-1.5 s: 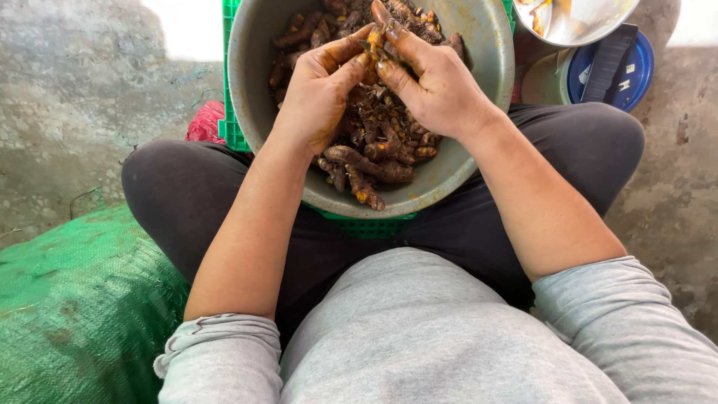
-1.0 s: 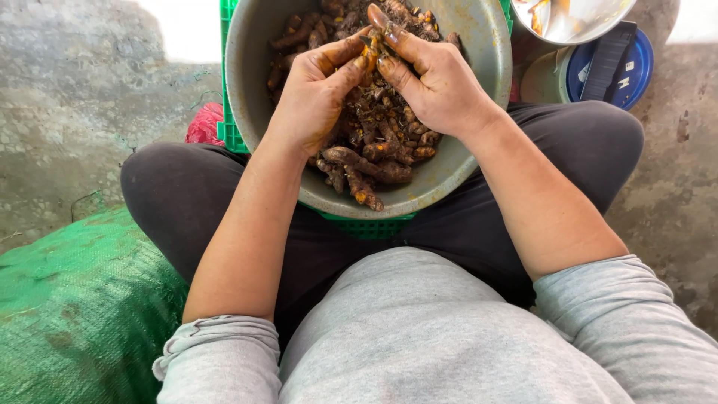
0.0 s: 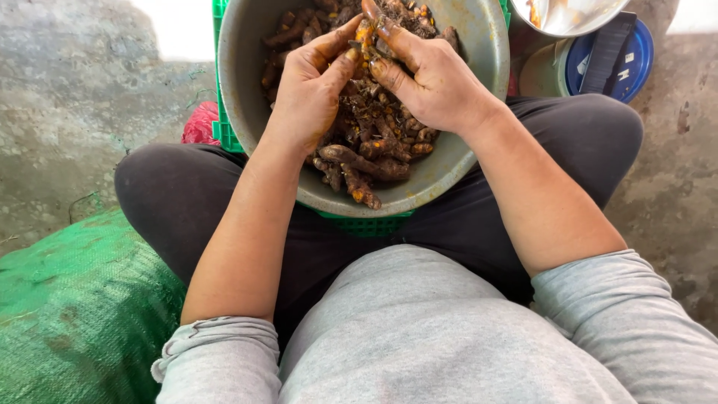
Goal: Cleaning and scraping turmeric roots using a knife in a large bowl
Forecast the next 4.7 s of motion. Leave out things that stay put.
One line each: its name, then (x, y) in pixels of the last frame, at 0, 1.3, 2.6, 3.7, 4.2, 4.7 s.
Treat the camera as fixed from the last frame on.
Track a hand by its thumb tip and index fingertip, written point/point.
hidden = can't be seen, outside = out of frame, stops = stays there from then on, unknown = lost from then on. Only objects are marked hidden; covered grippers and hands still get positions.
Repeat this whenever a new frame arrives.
small knife with wooden handle: (389, 52) (386, 59) (385, 40) (387, 47) (384, 55) (410, 90)
left hand: (359, 51)/(367, 19) (358, 54)/(361, 15) (370, 67)/(372, 28) (367, 66)/(368, 21) (368, 62)/(366, 21) (362, 59)/(366, 27)
right hand: (374, 62)/(370, 2) (374, 70)/(370, 8) (377, 50)/(368, 11) (378, 52)/(369, 7) (372, 59)/(370, 6) (383, 40)/(367, 18)

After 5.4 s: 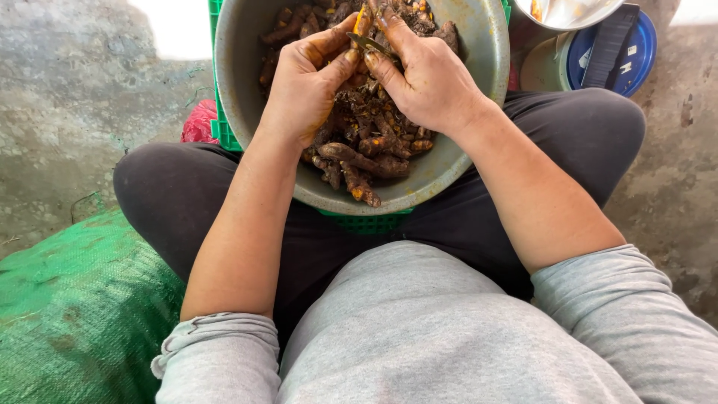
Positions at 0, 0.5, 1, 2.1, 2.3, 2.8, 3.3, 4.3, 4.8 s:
small knife with wooden handle: (384, 52) (390, 43) hidden (429, 100) (391, 32) (397, 53) hidden hidden (430, 103)
small slender turmeric root: (359, 29) (364, 36) (365, 39) (371, 31) (369, 41) (366, 27) (369, 32) (367, 35) (374, 35)
left hand: (363, 50)/(365, 17) (366, 55)/(369, 22) (364, 59)/(365, 21) (361, 56)/(367, 15) (369, 59)/(367, 24) (358, 40)/(365, 21) (365, 45)/(368, 23) (359, 49)/(365, 25) (359, 51)/(369, 32)
right hand: (372, 57)/(372, 6) (377, 48)/(369, 6) (379, 45)/(365, 9) (381, 35)/(363, 5) (381, 38)/outside (374, 54)/(360, 22) (385, 38)/(384, 12) (380, 36)/(366, 15) (390, 23)/(363, 10)

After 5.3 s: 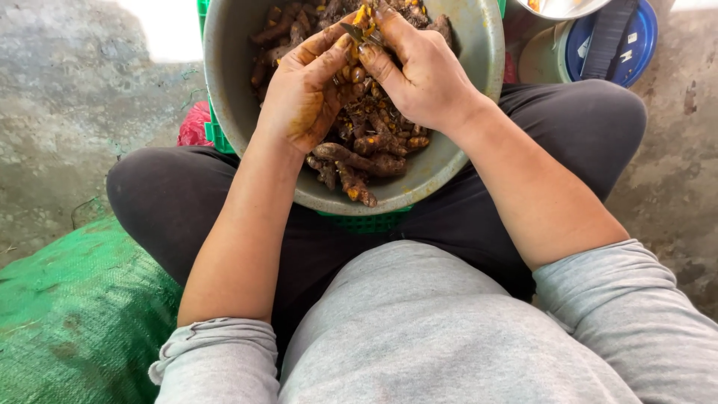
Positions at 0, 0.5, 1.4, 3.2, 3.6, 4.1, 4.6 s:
small knife with wooden handle: (376, 44) (375, 35) (388, 50) (455, 102) (455, 108) (437, 30) (414, 61)
left hand: (348, 44)/(358, 18) (347, 50)/(357, 24) (342, 42)/(340, 21) unknown
right hand: (364, 51)/(357, 7) (367, 44)/(359, 7) (370, 57)/(361, 25) (404, 27)/(398, 10) (390, 37)/(388, 14) (405, 16)/outside (424, 98)/(416, 20)

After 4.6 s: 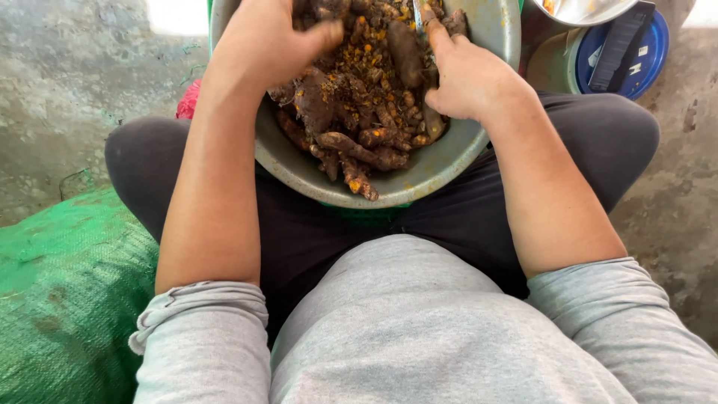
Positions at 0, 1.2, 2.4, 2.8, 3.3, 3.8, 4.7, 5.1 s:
small knife with wooden handle: (426, 56) (454, 59) (474, 25) (428, 20) (403, 22) (381, 24) (396, 33) (366, 31)
thick oblong turmeric root: (405, 53) (405, 53) (394, 38) (369, 30) (365, 32) (354, 32) (360, 26) (347, 29)
large knobby turmeric clump: (317, 101) (331, 44) (277, 18) stops
left hand: (336, 52)/(325, 8) (338, 56)/(307, 29) outside outside outside outside outside outside
right hand: (433, 94)/(432, 13) (447, 72)/(458, 55) (437, 27)/(446, 10) (411, 18)/outside (351, 67)/outside (350, 65)/(391, 24) (352, 57)/(382, 16) (344, 57)/(383, 44)

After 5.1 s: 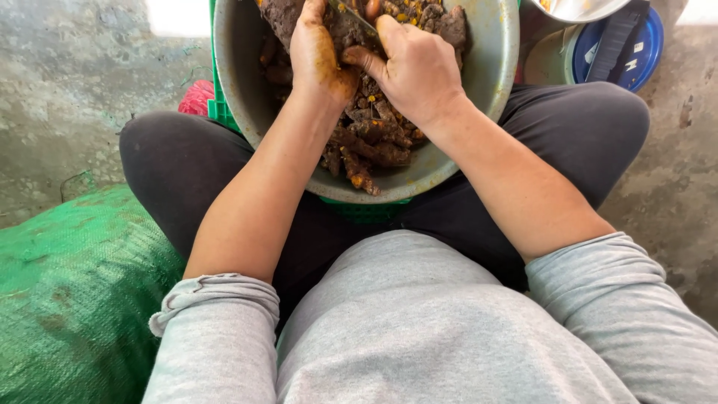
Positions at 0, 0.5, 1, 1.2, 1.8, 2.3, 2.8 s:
left hand: outside outside outside outside outside (348, 6)/(347, 5) (353, 16)/(352, 9)
right hand: (346, 53)/(385, 41) (351, 55)/(386, 49) (376, 44)/(382, 7) (377, 40)/(385, 5) (386, 41)/(399, 46) (379, 49)/(387, 2) (378, 48)/(383, 11)

